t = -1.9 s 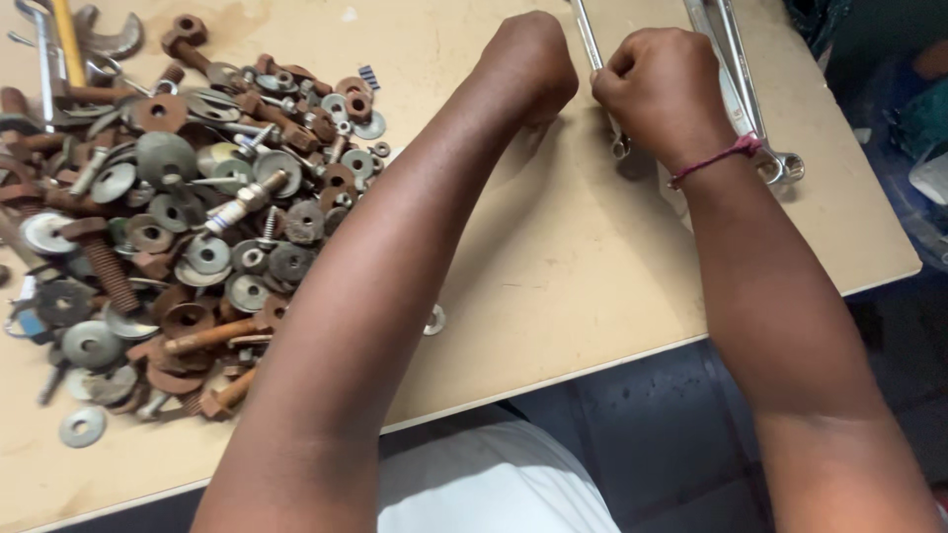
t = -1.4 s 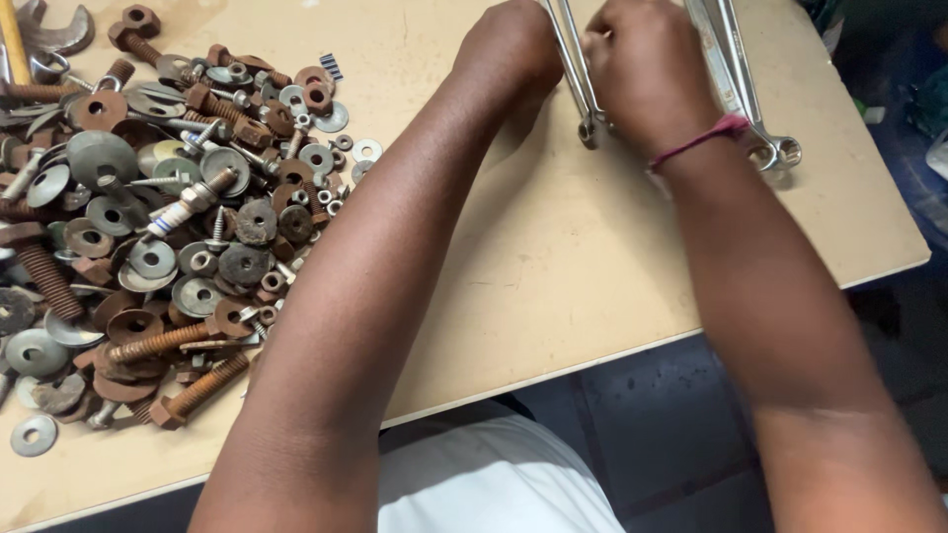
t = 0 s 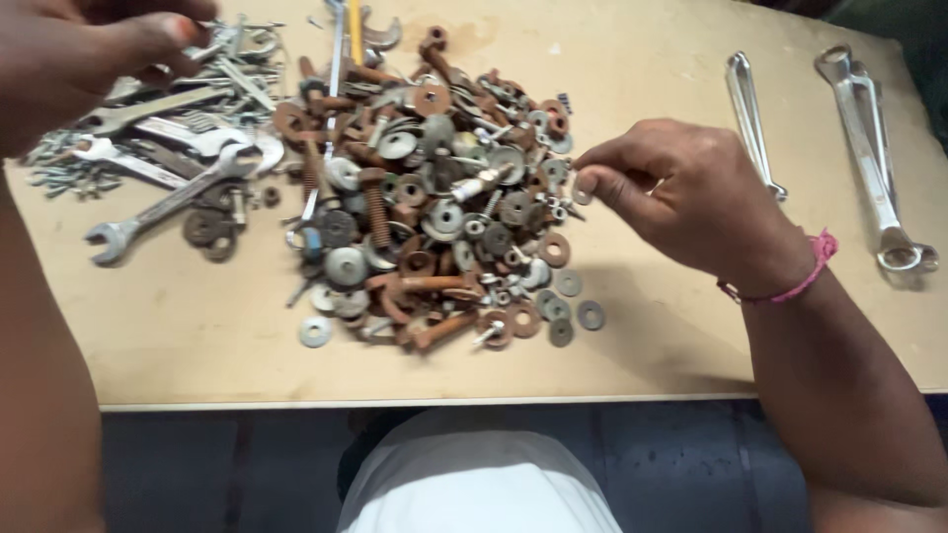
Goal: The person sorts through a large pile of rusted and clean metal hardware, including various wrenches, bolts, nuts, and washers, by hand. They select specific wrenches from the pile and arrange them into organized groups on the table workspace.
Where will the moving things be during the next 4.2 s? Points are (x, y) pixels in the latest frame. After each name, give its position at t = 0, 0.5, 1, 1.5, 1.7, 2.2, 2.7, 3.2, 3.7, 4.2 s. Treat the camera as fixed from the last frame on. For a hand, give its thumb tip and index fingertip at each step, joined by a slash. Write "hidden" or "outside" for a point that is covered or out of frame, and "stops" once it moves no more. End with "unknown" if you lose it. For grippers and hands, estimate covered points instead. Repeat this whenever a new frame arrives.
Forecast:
long chrome ring spanner: (326, 126) (326, 126) (326, 126) (326, 126) (326, 126) (326, 126) (326, 126) (337, 139) (343, 142) (305, 90)
left hand: (191, 20)/(205, 10) (85, 62)/(95, 52) (134, 131)/(127, 115) (78, 93)/(74, 89) (96, 103)/(91, 98) (140, 106)/(114, 89) (146, 126)/(123, 87) (173, 232)/(132, 191) (169, 219)/(141, 191) (244, 210)/(230, 149)
right hand: (584, 180)/(588, 171) (302, 458)/(302, 432) (286, 145)/(340, 144) (188, 204)/(163, 161) (191, 164)/(178, 137) (297, 45)/(280, 30) (302, 93)/(271, 79) (314, 75)/(346, 66) (302, 82)/(340, 87) (266, 20)/(300, 40)

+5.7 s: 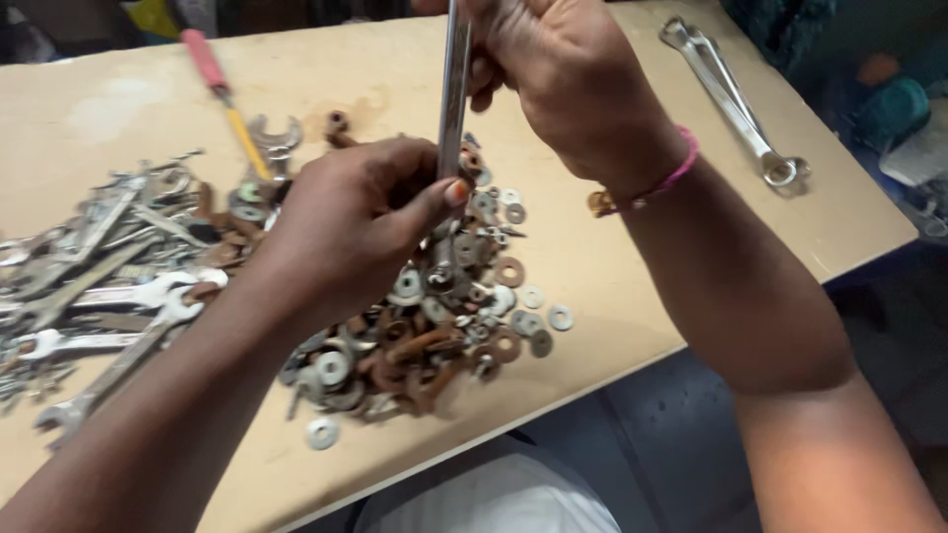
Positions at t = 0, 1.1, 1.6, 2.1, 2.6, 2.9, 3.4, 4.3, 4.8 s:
long chrome ring spanner: (452, 126) (721, 107) (705, 119) (703, 118) (730, 113) stops
small chrome ring spanner: hidden hidden hidden hidden hidden (263, 289) (263, 289) (263, 289) (265, 330)
left hand: (465, 186)/(459, 196) (716, 156)/(712, 147) (723, 166)/(701, 162) (719, 181)/(699, 162) (687, 166)/(667, 144) (433, 151)/(429, 119) (107, 278)/(106, 254) (223, 336)/(206, 324) (236, 353)/(225, 317)
right hand: outside/(439, 37) (739, 119)/(746, 126) (728, 133)/(740, 136) (737, 140)/(747, 124) (725, 132)/(738, 124) (623, 170)/(627, 159) (364, 234)/(370, 211) (270, 327)/(261, 314) (272, 332)/(261, 324)

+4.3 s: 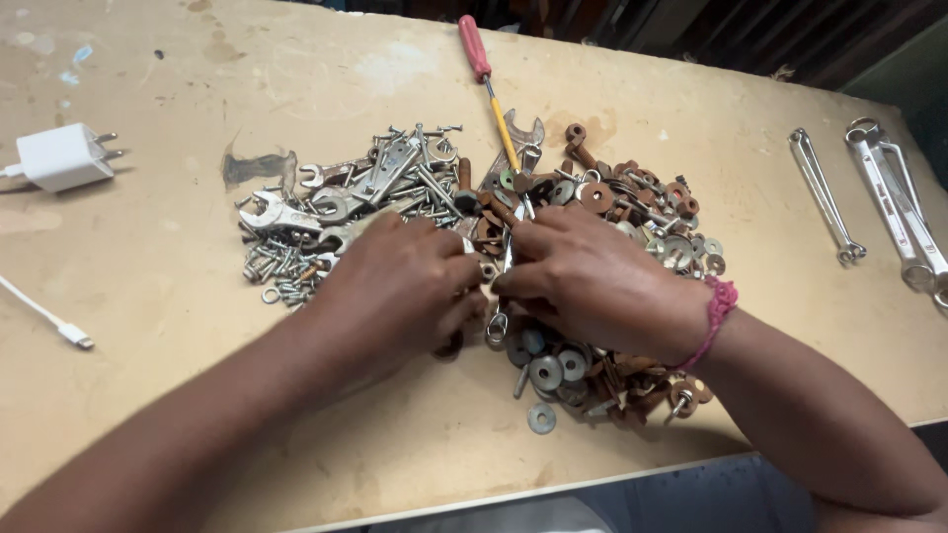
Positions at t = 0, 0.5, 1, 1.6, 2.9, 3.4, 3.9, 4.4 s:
small chrome ring spanner: (508, 259) (503, 305) (530, 243) (652, 209) (916, 186) (859, 202) (838, 200) (847, 200)
left hand: (479, 302)/(459, 286) (474, 320)/(471, 284) (494, 301)/(499, 245) (504, 285)/(506, 233) (931, 159)/(905, 132) (864, 177)/(860, 176) (862, 185)/(848, 188) (871, 187)/(866, 191)
right hand: (518, 305)/(508, 290) (520, 310)/(508, 299) (525, 258)/(533, 235) (707, 206)/(729, 196) (934, 285)/outside (934, 259)/(927, 245) (890, 224)/(869, 215) (893, 221)/(873, 211)

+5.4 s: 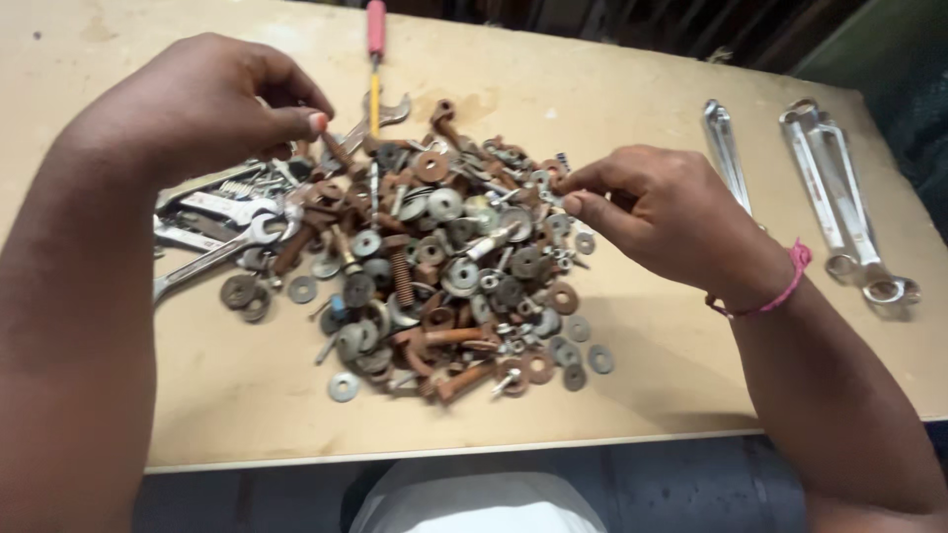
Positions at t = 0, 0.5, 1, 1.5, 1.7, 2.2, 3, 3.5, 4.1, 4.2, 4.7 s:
rusty open-end wrench: (355, 136) (355, 136) hidden hidden hidden (359, 181) (348, 191) (350, 149) (257, 122) (242, 124) (224, 110)
silver open-end wrench: (76, 179) (76, 179) (76, 179) (76, 179) (76, 179) (76, 179) (116, 187) (150, 248) stops
left hand: (323, 120)/(326, 112) (282, 176)/(277, 160) (265, 179)/(290, 154) (283, 181)/(275, 164) (311, 192)/(293, 164) (318, 197)/(307, 160) (324, 198)/(314, 162) (297, 158)/(300, 153) (153, 128)/(142, 115) (145, 136)/(134, 114) (106, 77)/(77, 75)
right hand: (572, 203)/(569, 186) (386, 119)/(375, 109) (362, 132)/(350, 128) (374, 161)/(364, 141) (371, 168)/(356, 149) (371, 168)/(353, 149) (361, 170)/(351, 153) (343, 150)/(340, 128) (289, 136)/(291, 81) (292, 140)/(284, 95) (321, 119)/(311, 101)

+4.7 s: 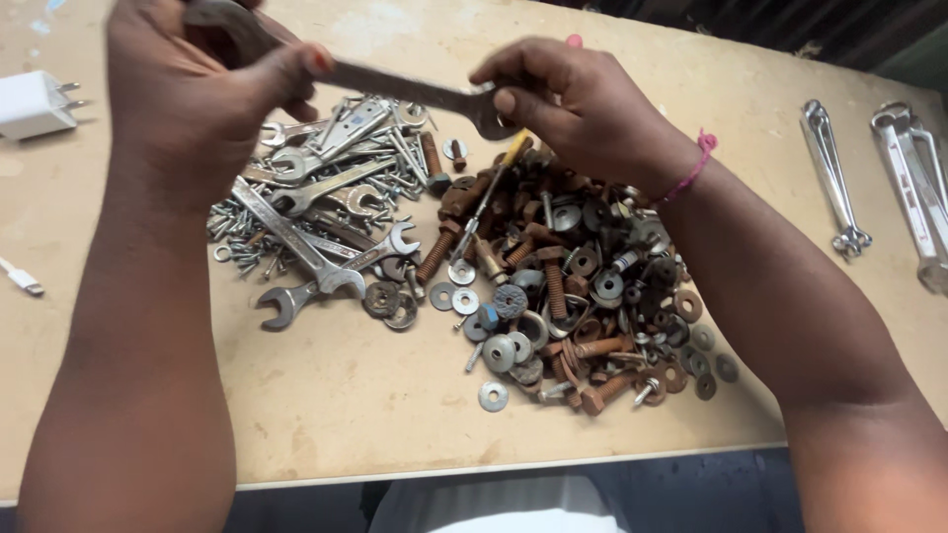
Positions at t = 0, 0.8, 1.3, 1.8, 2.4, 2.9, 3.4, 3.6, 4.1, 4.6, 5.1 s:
rusty open-end wrench: (370, 80) (680, 158) (938, 202) (932, 183) (871, 181) (891, 186) (879, 174) stops
pink-handled screwdriver with yellow shaft: (515, 151) (515, 151) (515, 151) (515, 151) (515, 151) (515, 151) (515, 151) (515, 151) (515, 151) (527, 129) (544, 92)
left hand: (318, 41)/(279, 35) (640, 116)/(629, 82) outside (918, 103)/(893, 114) (824, 115)/(818, 111) (853, 130)/(861, 114) (771, 134)/(767, 123) (642, 112)/(647, 90) (419, 150)/(429, 137) (450, 158)/(446, 144) (474, 158)/(483, 108)
right hand: (496, 101)/(482, 79) (788, 233)/(755, 216) outside/(941, 277) outside (933, 279)/(940, 257) (929, 277)/(938, 254) (923, 274)/(926, 260) (855, 272)/(858, 253) (674, 173)/(670, 149) (558, 113)/(524, 113) (593, 76)/(569, 69)

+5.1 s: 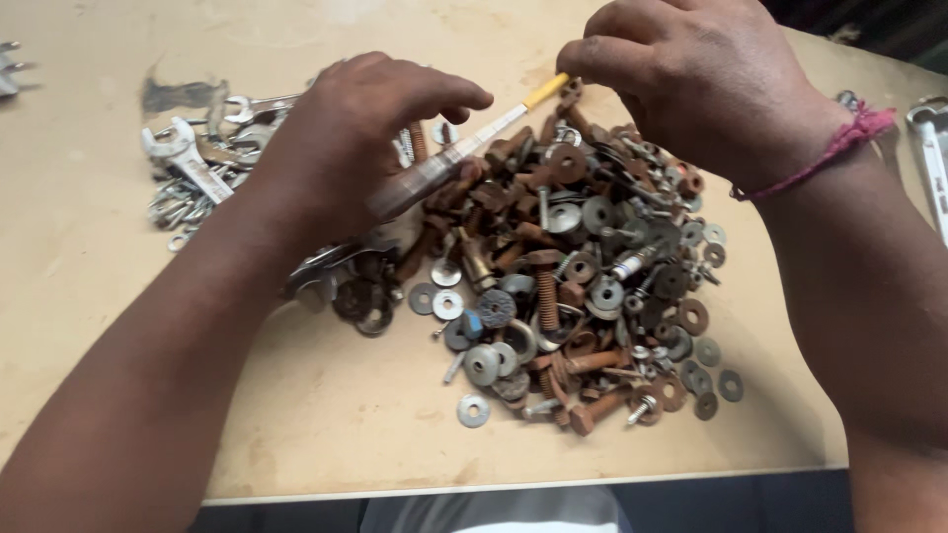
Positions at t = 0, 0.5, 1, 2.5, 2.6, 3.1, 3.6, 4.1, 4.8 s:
pink-handled screwdriver with yellow shaft: (545, 90) (690, 188) (886, 215) outside outside outside outside outside hidden
left hand: (467, 161)/(477, 107) (596, 64)/(578, 40) outside/(943, 35) outside outside outside outside (705, 227)/(725, 184) (256, 130)/(264, 99)
right hand: (603, 71)/(577, 64) (738, 263)/(724, 228) (885, 355)/(858, 301) outside outside outside outside outside (621, 269)/(628, 246)

